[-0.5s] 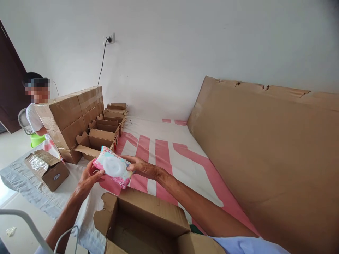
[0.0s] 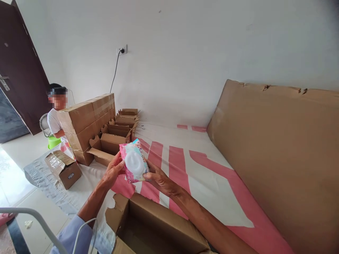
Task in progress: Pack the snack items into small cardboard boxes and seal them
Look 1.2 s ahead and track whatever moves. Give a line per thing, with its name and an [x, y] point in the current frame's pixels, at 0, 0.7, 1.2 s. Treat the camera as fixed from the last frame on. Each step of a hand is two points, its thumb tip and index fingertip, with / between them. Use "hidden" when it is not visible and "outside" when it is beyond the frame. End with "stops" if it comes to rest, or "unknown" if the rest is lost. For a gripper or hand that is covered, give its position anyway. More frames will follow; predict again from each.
left hand: [126, 160]/[126, 148] [129, 164]/[131, 152] [129, 166]/[132, 153]

